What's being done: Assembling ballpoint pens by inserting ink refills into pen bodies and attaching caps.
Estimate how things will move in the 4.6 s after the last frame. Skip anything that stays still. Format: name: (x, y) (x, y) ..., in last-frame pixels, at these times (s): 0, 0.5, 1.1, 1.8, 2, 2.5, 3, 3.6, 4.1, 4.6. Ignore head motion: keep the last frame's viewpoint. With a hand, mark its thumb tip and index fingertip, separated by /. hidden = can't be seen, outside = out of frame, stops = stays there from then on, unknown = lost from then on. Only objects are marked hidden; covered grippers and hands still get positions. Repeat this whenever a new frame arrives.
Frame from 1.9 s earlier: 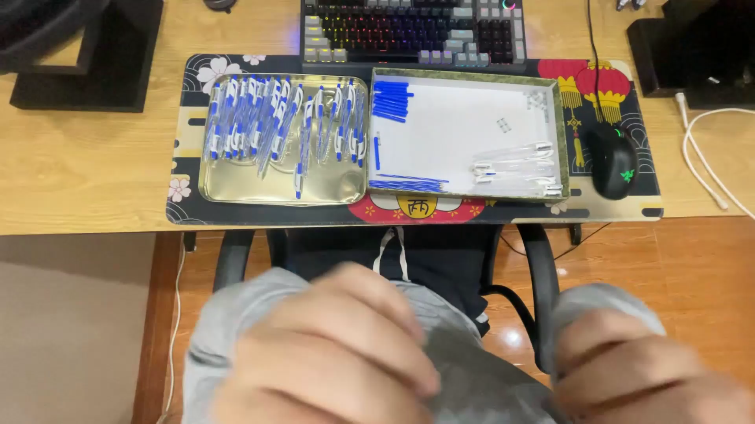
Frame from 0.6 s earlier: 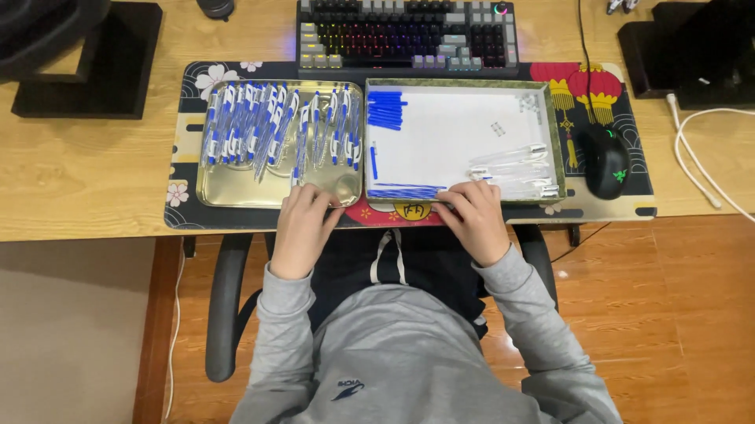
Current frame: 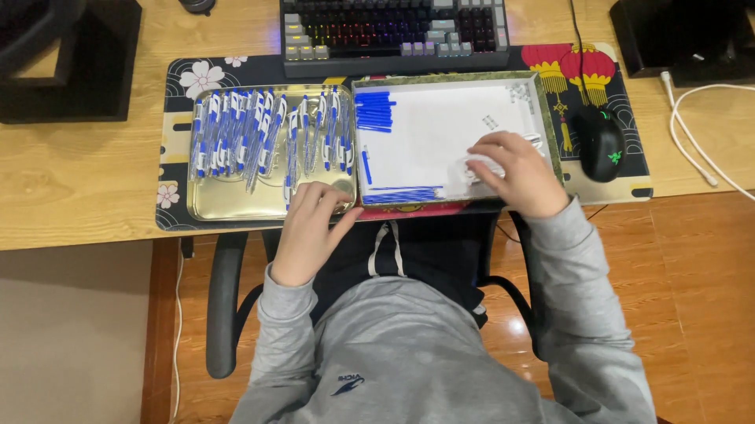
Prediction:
clear pen barrel with white clip: hidden (502, 157) (498, 154) (421, 210) (374, 183) (374, 190) (383, 202) (384, 202) (387, 208) (390, 214)
left hand: (357, 212)/(347, 204) (369, 210)/(367, 207) (374, 214)/(373, 213) (388, 215)/(389, 204) (347, 193)/(350, 191) (380, 218)/(375, 173) (388, 225)/(400, 194) (388, 225)/(402, 198) (385, 221)/(396, 201) (395, 216)/(401, 198)
right hand: (471, 161)/(468, 152) (492, 165)/(492, 157) (502, 147)/(502, 145) (445, 163)/(438, 163) (479, 137)/(481, 115) (487, 130)/(487, 126) (505, 125)/(502, 122) (513, 125)/(518, 122) (517, 125)/(521, 125) (445, 182)/(437, 172)

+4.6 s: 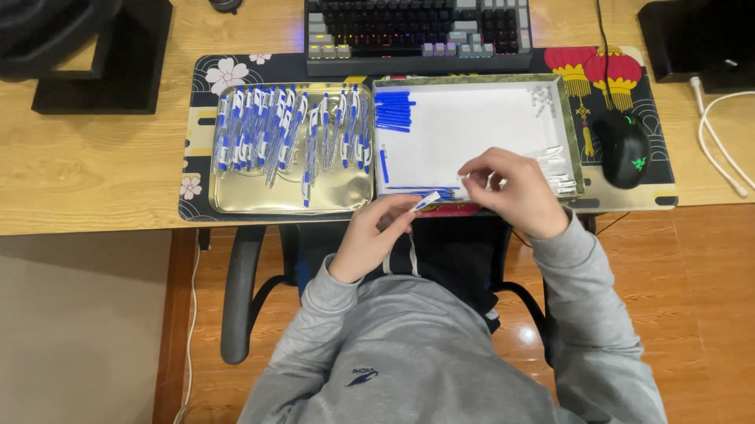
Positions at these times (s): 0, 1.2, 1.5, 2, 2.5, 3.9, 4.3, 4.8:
clear pen barrel with white clip: (408, 213) (401, 208) (395, 205) (385, 203) (388, 208) (385, 209) stops
thin blue ink refill: hidden hidden (423, 198) (431, 150) (426, 165) (413, 180) (384, 208) (381, 211)
left hand: (414, 215)/(421, 197) (406, 209)/(411, 194) (400, 208)/(405, 190) (391, 204)/(396, 188) (397, 208)/(406, 183) (398, 207)/(409, 177) (396, 208)/(404, 186) (395, 208)/(403, 186)
right hand: (465, 183)/(458, 172) (419, 189)/(414, 172) (410, 199)/(408, 189) (429, 151)/(422, 134) (444, 148)/(450, 117) (430, 169)/(425, 148) (398, 157)/(391, 128) (402, 143)/(397, 139)

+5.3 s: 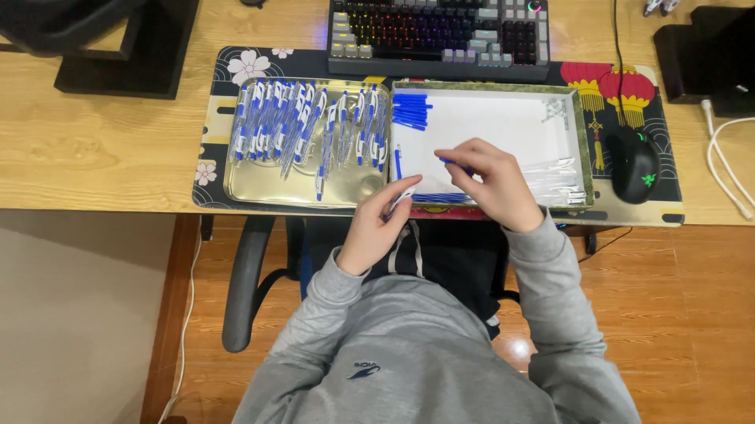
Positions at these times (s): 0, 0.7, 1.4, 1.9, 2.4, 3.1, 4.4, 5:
clear pen barrel with white clip: (390, 207) (416, 226) (409, 225) (410, 225) (416, 220) (386, 237) (209, 104) (235, 120)
blue plastic pen cap: (457, 165) (463, 212) (450, 218) (439, 222) (419, 202) hidden (197, 118) hidden
left hand: (409, 198)/(423, 172) (440, 225)/(445, 211) (434, 223)/(437, 217) (437, 227)/(439, 217) (422, 209)/(423, 200) (383, 186)/(388, 214) (210, 112)/(202, 113) (239, 142)/(223, 150)
right hand: (449, 167)/(437, 153) (450, 219)/(448, 211) (452, 223)/(437, 213) (445, 225)/(441, 215) (451, 218)/(438, 191) (429, 255)/(422, 252) (431, 258)/(421, 252) (481, 229)/(467, 226)

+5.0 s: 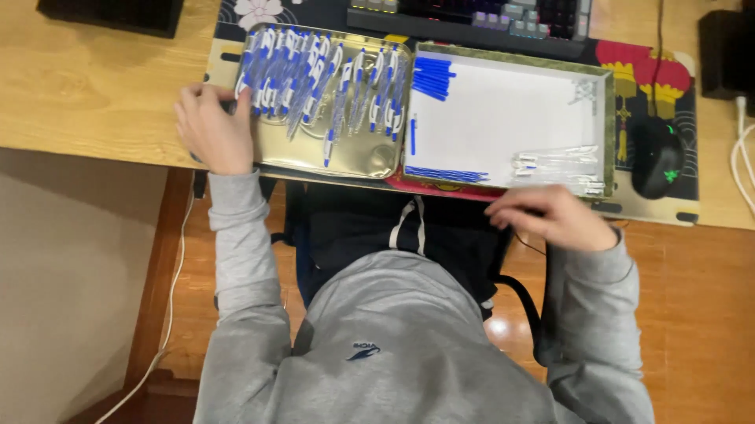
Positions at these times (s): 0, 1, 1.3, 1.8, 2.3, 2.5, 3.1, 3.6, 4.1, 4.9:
clear pen barrel with white clip: (554, 151) (545, 143) (474, 148) (389, 117) (393, 124) (397, 124) (396, 121) (366, 176) (410, 181) (409, 177)
left hand: (247, 96)/(229, 102) (278, 110)/(284, 115) (388, 148)/(392, 147) (380, 141)/(381, 122) (384, 145)/(387, 126) (387, 147)/(390, 128) (380, 144)/(383, 125) (377, 162)/(366, 153) (426, 188)/(429, 170) (423, 179)/(428, 164)
right hand: (500, 213)/(485, 209) (546, 134)/(545, 127) (473, 138)/(473, 115) (423, 141)/(410, 99) (416, 145)/(417, 107) (415, 145)/(414, 108) (429, 133)/(427, 122) (452, 129)/(452, 122) (435, 174)/(432, 166) (440, 176)/(437, 170)

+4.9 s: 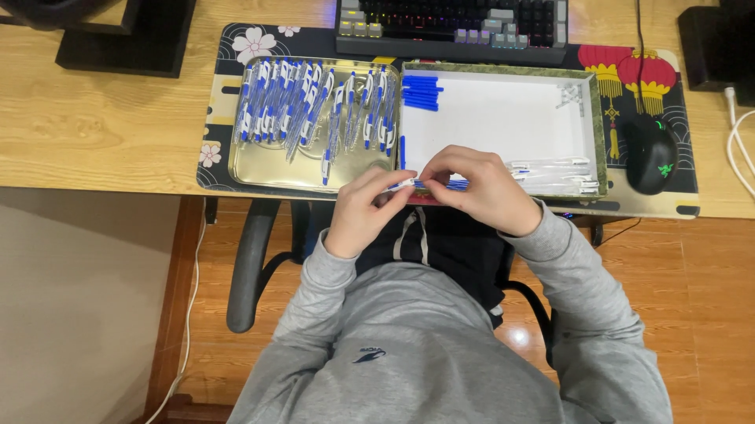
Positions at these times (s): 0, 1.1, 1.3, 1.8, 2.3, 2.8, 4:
clear pen barrel with white clip: (396, 187) (393, 181) (393, 181) (389, 179) (394, 191) (391, 189) (377, 175)
thin blue ink refill: hidden hidden (418, 183) (443, 152) (453, 162) (444, 166) (432, 157)
left hand: (411, 189)/(414, 174) (407, 182)/(413, 171) (404, 182)/(410, 171) (403, 178)/(411, 162) (413, 191)/(417, 182) (409, 185)/(413, 181) (394, 170)/(398, 159)
right hand: (426, 184)/(422, 179) (413, 183)/(415, 180) (412, 184)/(416, 181) (433, 150)/(416, 127) (469, 143)/(478, 127) (479, 139)/(492, 140) (470, 150)/(471, 143)

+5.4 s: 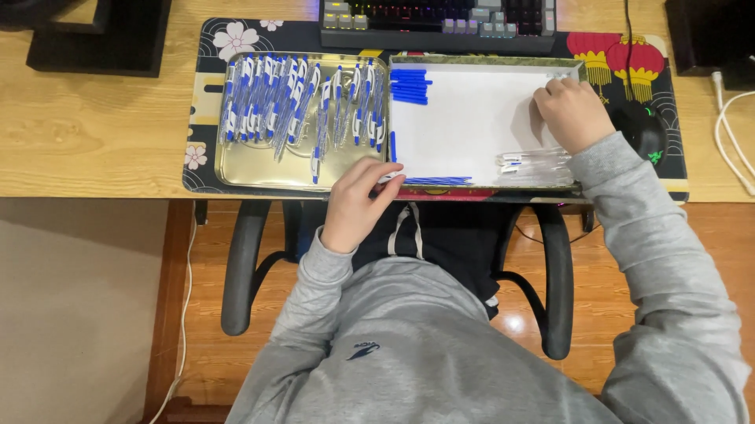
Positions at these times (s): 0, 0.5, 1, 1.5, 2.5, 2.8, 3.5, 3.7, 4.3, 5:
clear pen barrel with white clip: (387, 178) (385, 180) (389, 183) (391, 185) (364, 185) (378, 173) (428, 210) stops
blue plastic pen cap: (393, 146) (393, 146) (393, 146) (393, 146) (405, 145) (438, 140) (471, 197) (463, 202) (460, 203) (444, 203)
left hand: (400, 179)/(402, 166) (402, 180)/(400, 169) (405, 184)/(404, 172) (404, 185)/(408, 174) (349, 152)/(352, 139) (382, 167)/(387, 154) (446, 208)/(452, 200) (443, 209)/(450, 198) (443, 210)/(447, 198) (437, 203)/(443, 195)
right hand: (550, 105)/(547, 103) (558, 97)/(559, 87) (490, 123)/(489, 119) (434, 184)/(435, 176) (408, 155)/(409, 151) (442, 148)/(429, 130) (464, 194)/(471, 178) (453, 201)/(466, 181) (463, 200)/(467, 193) (447, 213)/(438, 202)

